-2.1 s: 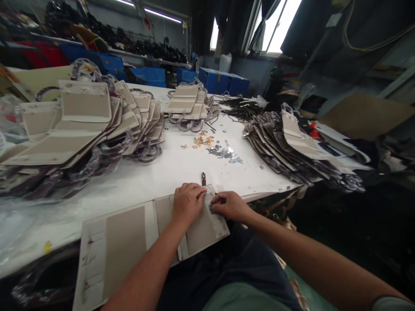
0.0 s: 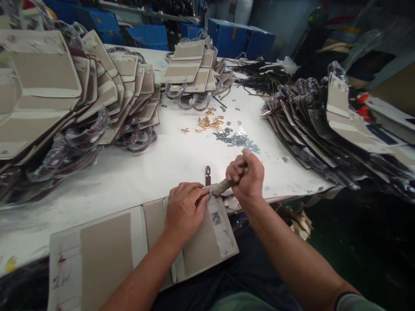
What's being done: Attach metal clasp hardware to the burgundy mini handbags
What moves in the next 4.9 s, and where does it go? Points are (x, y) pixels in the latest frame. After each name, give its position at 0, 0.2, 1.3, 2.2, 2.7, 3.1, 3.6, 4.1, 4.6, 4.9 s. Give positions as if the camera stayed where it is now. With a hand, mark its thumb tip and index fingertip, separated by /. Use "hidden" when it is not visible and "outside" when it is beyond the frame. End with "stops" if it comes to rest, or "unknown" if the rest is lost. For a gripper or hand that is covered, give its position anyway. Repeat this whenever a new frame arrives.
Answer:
burgundy handbag panel with beige lining: (146, 251) (146, 248) (155, 261) (152, 262) (151, 262) (152, 268) (157, 262) (159, 260) stops
tape-wrapped hand tool: (224, 184) (225, 184) (220, 180) (203, 181) (217, 178) (223, 180) (231, 182) (250, 201) (244, 200) (242, 199)
left hand: (207, 196)/(209, 194) (208, 195)/(209, 193) (205, 195)/(200, 197) unknown
right hand: (244, 150)/(242, 167) (223, 162)/(229, 183) (200, 172)/(211, 191) (183, 180)/(200, 191) (205, 171)/(216, 183) unknown

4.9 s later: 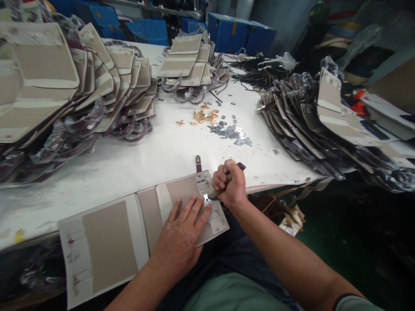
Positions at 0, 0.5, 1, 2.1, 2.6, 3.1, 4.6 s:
burgundy handbag panel with beige lining: (147, 233) (144, 233) (144, 241) (146, 246) hidden hidden (217, 213)
tape-wrapped hand tool: (224, 181) (224, 178) (212, 180) (246, 213) hidden hidden (252, 196)
left hand: (206, 239)/(211, 206) (205, 237)/(212, 207) (198, 241)/(211, 209) (202, 260)/(208, 221) unknown
right hand: (226, 161)/(229, 172) (216, 166)/(222, 178) (193, 170)/(204, 182) (220, 195)/(230, 212) unknown

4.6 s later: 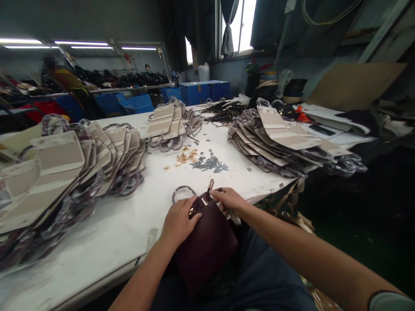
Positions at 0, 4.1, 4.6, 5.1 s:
burgundy handbag panel with beige lining: (206, 240) hidden hidden (211, 305)

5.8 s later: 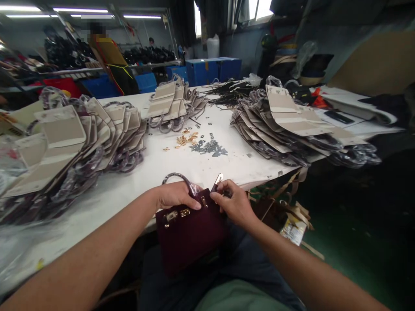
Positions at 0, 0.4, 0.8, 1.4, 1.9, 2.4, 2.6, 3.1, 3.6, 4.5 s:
burgundy handbag panel with beige lining: (192, 232) (193, 208) (196, 212) (189, 216) (188, 210) (189, 212) (189, 213) (190, 212) (189, 213) (194, 216)
tape-wrapped hand tool: (224, 197) (226, 199) (227, 202) (193, 195) (174, 181) (177, 185) (178, 185) (178, 185) (176, 186) (211, 189)
left hand: (200, 211)/(207, 201) (205, 191)/(204, 189) (182, 206)/(183, 201) (178, 202)/(179, 195) (178, 202)/(173, 206) (178, 202)/(174, 205) (179, 201)/(175, 204) (179, 201)/(176, 203) (179, 201)/(175, 204) (176, 203)/(171, 209)
right hand: (211, 194)/(217, 192) (209, 186)/(204, 180) (206, 184)/(203, 179) (175, 172)/(176, 178) (154, 164)/(155, 168) (157, 170)/(158, 174) (158, 169)/(158, 174) (155, 171)/(157, 176) (154, 169)/(156, 174) (204, 189)/(200, 189)

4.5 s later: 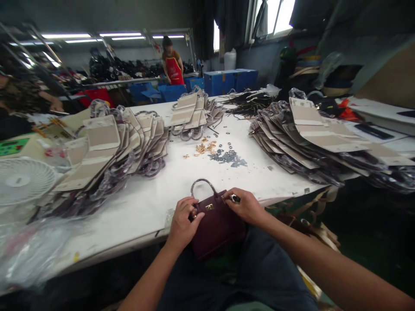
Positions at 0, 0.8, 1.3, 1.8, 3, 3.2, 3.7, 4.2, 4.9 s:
burgundy handbag panel with beige lining: (217, 226) (211, 223) (203, 218) hidden (211, 226) (210, 233) (214, 254) outside (279, 285)
tape-wrapped hand tool: (235, 200) (197, 196) (198, 201) (198, 204) hidden hidden hidden hidden hidden
left hand: (199, 211)/(194, 216) (206, 226)/(201, 222) (209, 224)/(206, 221) (209, 222)/(205, 220) (205, 231)/(196, 225) (202, 237)/(196, 232) unknown
right hand: (227, 199)/(223, 199) (183, 173)/(189, 175) (179, 185)/(184, 185) (177, 187)/(183, 188) unknown

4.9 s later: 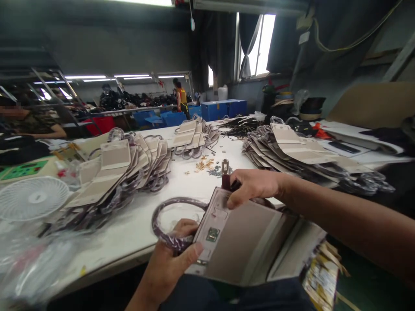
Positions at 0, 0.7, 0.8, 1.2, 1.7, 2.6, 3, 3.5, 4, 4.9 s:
burgundy handbag panel with beige lining: (259, 242) (237, 225) (238, 224) (242, 225) (242, 223) (242, 225) (241, 224) (244, 228) (253, 233) (230, 222)
tape-wrapped hand tool: hidden hidden hidden (220, 182) (215, 208) (204, 205) (194, 216) (210, 211) (218, 212) (218, 216)
small square metal backing plate: (212, 234) (212, 228) (212, 228) (213, 226) (212, 225) hidden hidden hidden (212, 233) hidden
left hand: (204, 244)/(204, 233) (213, 234)/(212, 231) (214, 233)/(214, 232) (214, 228)/(214, 229) (214, 226)/(214, 228) (213, 229)/(214, 229) (212, 229)/(212, 233) (213, 229)/(214, 231) (213, 235)/(216, 236) (210, 230)/(209, 217)
right hand: (230, 209)/(228, 209) (212, 211)/(214, 207) (211, 212)/(213, 206) (207, 183)/(213, 190) (218, 190)/(221, 202) (190, 198)/(200, 209) (182, 218)/(195, 222) (201, 201)/(210, 214) (215, 214)/(214, 216) (214, 215)/(216, 220)

